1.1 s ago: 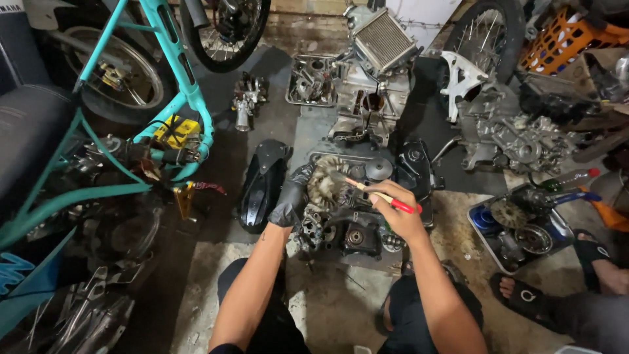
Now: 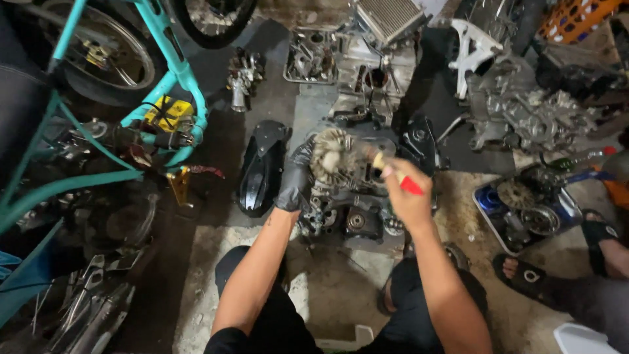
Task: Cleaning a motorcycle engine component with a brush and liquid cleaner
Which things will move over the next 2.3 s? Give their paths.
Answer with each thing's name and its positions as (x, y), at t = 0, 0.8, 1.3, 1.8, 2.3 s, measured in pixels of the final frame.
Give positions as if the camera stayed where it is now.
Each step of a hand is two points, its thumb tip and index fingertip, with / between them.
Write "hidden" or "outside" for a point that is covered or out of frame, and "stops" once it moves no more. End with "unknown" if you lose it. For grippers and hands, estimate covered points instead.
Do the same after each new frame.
paintbrush with red-tipped handle: (389, 169) (454, 173) (447, 188) (431, 212) (432, 217)
round finned metal pulley: (332, 157) (320, 178) (324, 188) (311, 205) (310, 199)
left hand: (305, 148)/(304, 147) (311, 163)/(313, 160) (306, 168)/(303, 165) (301, 177)/(303, 178) (294, 174)/(299, 180)
right hand: (387, 172)/(383, 165) (454, 174)/(450, 167) (450, 189)/(445, 181) (434, 211)/(430, 204) (434, 215)/(431, 209)

